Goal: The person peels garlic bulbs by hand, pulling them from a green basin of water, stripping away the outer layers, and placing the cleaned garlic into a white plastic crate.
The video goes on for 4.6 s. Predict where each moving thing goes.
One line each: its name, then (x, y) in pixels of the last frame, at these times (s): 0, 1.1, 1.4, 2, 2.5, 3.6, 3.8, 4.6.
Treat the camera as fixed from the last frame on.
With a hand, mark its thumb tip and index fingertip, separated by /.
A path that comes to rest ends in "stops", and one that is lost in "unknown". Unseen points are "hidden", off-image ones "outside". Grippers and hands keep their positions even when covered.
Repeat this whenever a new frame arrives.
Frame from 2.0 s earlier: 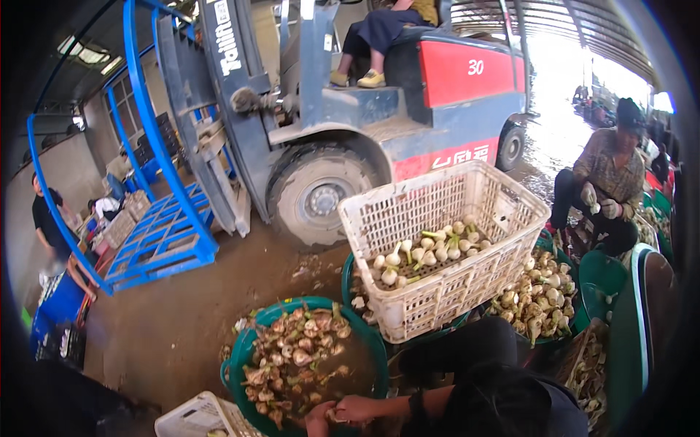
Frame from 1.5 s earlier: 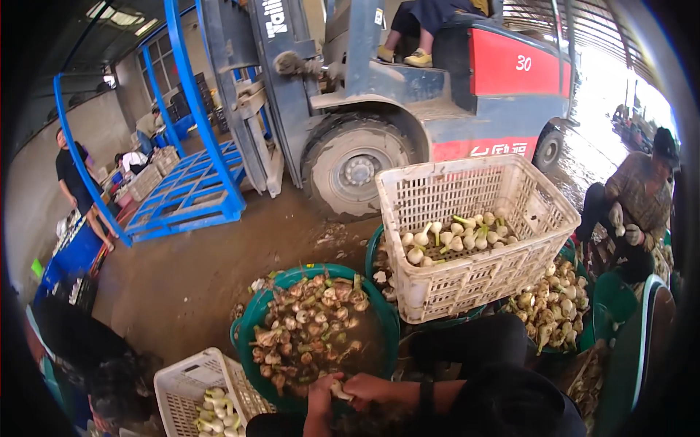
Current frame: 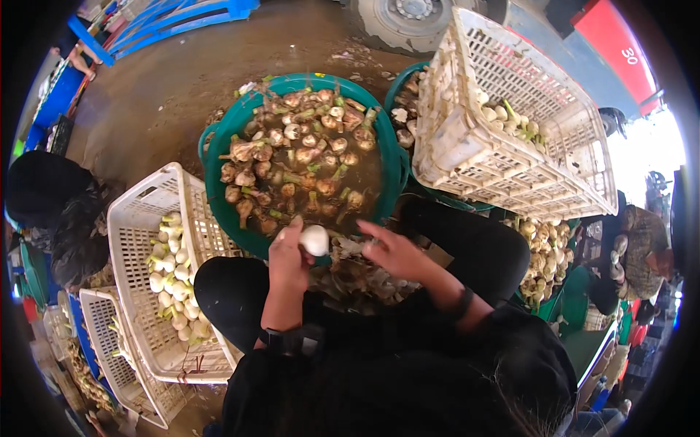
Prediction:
garlic bulb: hidden (318, 228) (323, 226) (333, 229) (322, 228) (302, 236) (347, 214) hidden
left hand: (295, 218)/(304, 226) (319, 211)/(314, 209) (326, 215)/(313, 211) (337, 231)/(331, 221) (302, 217)/(311, 212) (284, 218)/(293, 225) (269, 219)/(294, 217) (318, 212)/(316, 213)
right hand: (366, 244)/(366, 231) (331, 233)/(337, 232) (332, 241)/(342, 239) (342, 224)/(343, 225) (352, 236)/(346, 240) (359, 247)/(361, 252) (362, 185)/(335, 198) (333, 241)/(343, 244)

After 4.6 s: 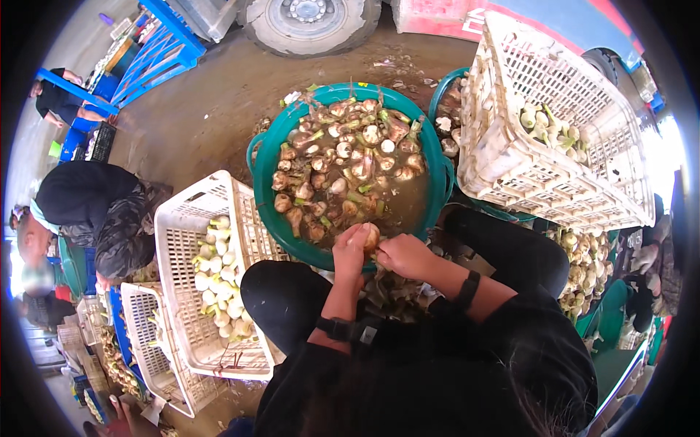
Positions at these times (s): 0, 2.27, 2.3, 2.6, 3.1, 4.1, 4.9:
garlic bulb: hidden hidden hidden (360, 243) (359, 237) (335, 225) hidden
left hand: (365, 222)/(363, 223) (310, 224)/(302, 215) (328, 222)/(321, 214) (353, 219)/(360, 234) (349, 221)/(356, 214) (313, 217)/(329, 217) (317, 231)/(330, 241)
right hand: (379, 251)/(388, 254) (375, 222)/(371, 216) (375, 228)/(373, 222) (366, 250)/(368, 250) (370, 233)/(366, 243) (422, 276)/(421, 253) (354, 243)/(366, 246)

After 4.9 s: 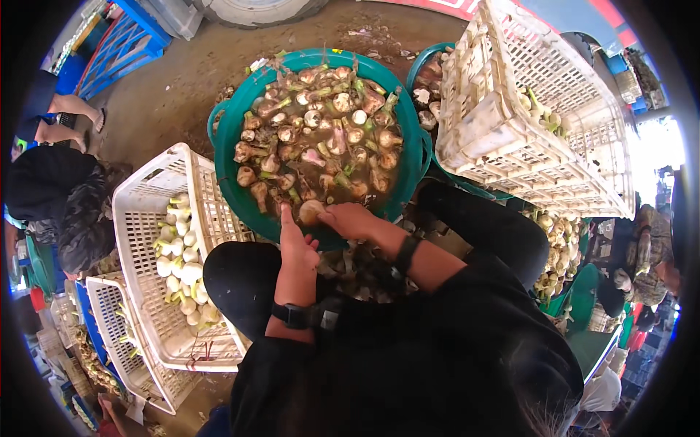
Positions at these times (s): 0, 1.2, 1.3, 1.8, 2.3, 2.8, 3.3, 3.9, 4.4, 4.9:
garlic bulb: (312, 212) (296, 195) (294, 193) (368, 222) (325, 206) hidden hidden hidden hidden hidden
garlic bulb: hidden hidden hidden hidden hidden hidden (352, 208) (351, 231) (347, 229) (334, 224)
small peeling knife: hidden (403, 214) (421, 205) hidden hidden hidden hidden hidden hidden hidden
left hand: (283, 205)/(297, 215) (282, 191)/(295, 187) (280, 188)/(294, 185) (351, 188)/(351, 198) (343, 210)/(320, 185) (353, 212)/(329, 189) (348, 196)/(329, 192) (344, 210)/(348, 211) (338, 210)/(348, 213) (330, 206)/(343, 200)
right hand: (323, 217)/(335, 220) (435, 208)/(419, 200) (451, 209)/(434, 199) (383, 213)/(378, 208) (479, 190)/(471, 187) (380, 181)/(379, 172) (364, 222)/(354, 205) (365, 243)/(372, 237) (362, 242)/(368, 236) (351, 220)/(352, 229)

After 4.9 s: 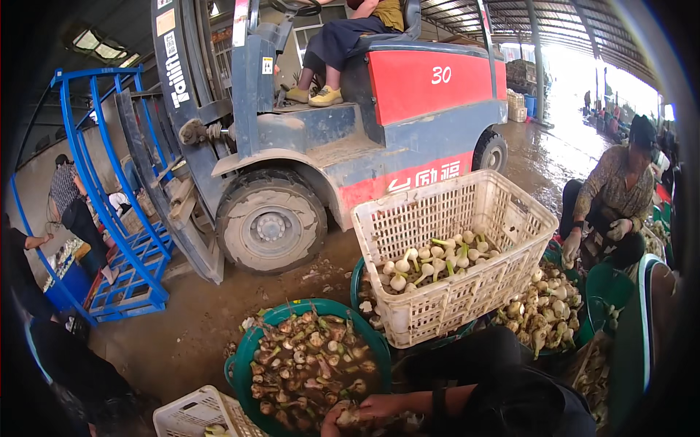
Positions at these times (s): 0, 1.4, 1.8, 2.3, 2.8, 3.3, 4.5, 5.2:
garlic bulb: (348, 417) (371, 404) (324, 409) (314, 417) (305, 426) hidden hidden hidden
garlic bulb: hidden hidden hidden hidden hidden hidden (359, 405) (314, 408)
left hand: (338, 406)/(347, 400) (375, 415)/(371, 396) (306, 414)/(320, 405) (289, 415)/(296, 416) (269, 418)/(289, 420) outside (362, 415)/(352, 394) (300, 408)/(309, 398)
right hand: (358, 409)/(363, 415) (368, 390)/(366, 396) (394, 371)/(386, 373) (373, 406)/(367, 400) (378, 430)/(373, 425) (365, 383)/(361, 378) (360, 390)/(359, 398) (401, 360)/(394, 371)

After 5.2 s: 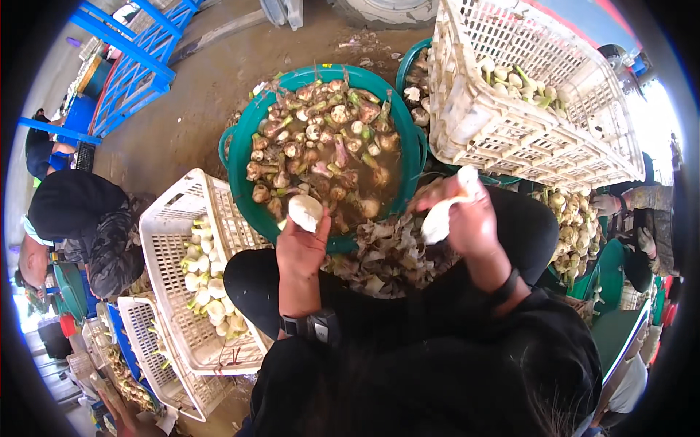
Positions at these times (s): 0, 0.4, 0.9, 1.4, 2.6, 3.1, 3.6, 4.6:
garlic bulb: (305, 212) (337, 229) (223, 261) hidden hidden hidden hidden hidden
garlic bulb: hidden hidden hidden (320, 212) (331, 211) (329, 223) (207, 259) hidden
left hand: (288, 209)/(302, 197) (310, 211)/(314, 213) (218, 264)/(234, 265) (308, 206)/(321, 205) (308, 211)/(320, 200) (300, 204)/(321, 200) (207, 256)/(220, 250) (342, 201)/(340, 196)
right hand: (439, 196)/(421, 204) (344, 224)/(339, 209) (372, 225)/(376, 219) (339, 201)/(337, 194) (385, 202)/(368, 204) (342, 220)/(339, 186) (386, 213)/(394, 208) (363, 212)/(366, 219)

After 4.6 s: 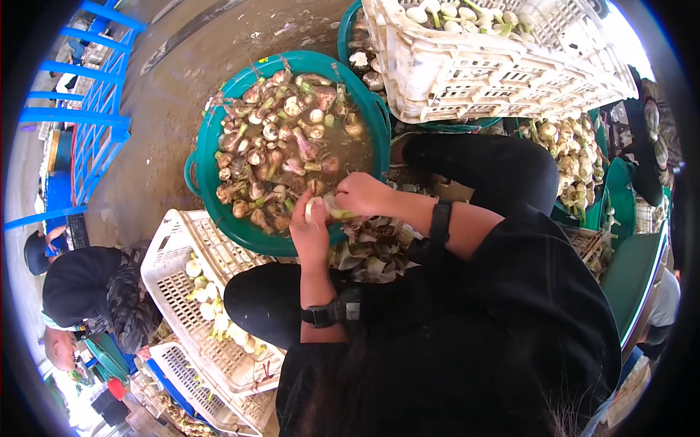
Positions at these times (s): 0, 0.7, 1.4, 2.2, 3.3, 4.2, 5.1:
garlic bulb: hidden hidden hidden hidden hidden (319, 213) (325, 193)
left hand: (314, 195)/(312, 189) (289, 213)/(295, 203) (244, 234)/(272, 225) (316, 203)/(321, 192) (283, 212)/(291, 210) (305, 194)/(317, 196) (327, 214)/(319, 197)
right hand: (340, 200)/(345, 205) (350, 202)/(352, 215) (337, 164)/(335, 161) (330, 211)/(336, 209) (346, 207)/(346, 198) (337, 219)/(345, 217) (333, 179)/(327, 187)

